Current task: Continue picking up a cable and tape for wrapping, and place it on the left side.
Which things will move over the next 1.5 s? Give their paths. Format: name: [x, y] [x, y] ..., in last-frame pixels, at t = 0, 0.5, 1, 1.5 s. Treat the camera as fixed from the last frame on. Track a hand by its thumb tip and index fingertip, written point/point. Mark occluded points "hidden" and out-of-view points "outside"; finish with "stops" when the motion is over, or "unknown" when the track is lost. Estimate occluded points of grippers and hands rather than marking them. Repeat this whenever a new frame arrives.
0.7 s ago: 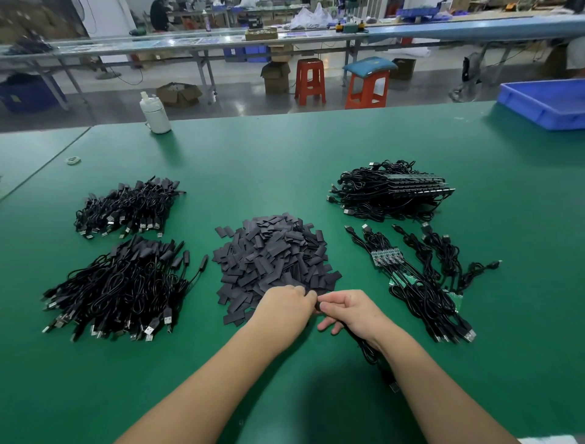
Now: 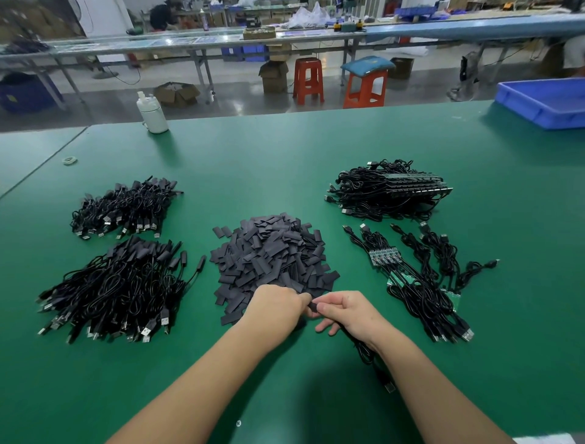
small dark gray tape sleeve: [311, 306] [310, 304] [312, 308] [321, 294]
left hand: [307, 306]/[300, 302] [316, 306]/[313, 300] [318, 311]/[319, 309] [318, 294]/[308, 261]
right hand: [316, 308]/[311, 306] [318, 305]/[312, 306] [319, 306]/[320, 304] [325, 300]/[318, 291]

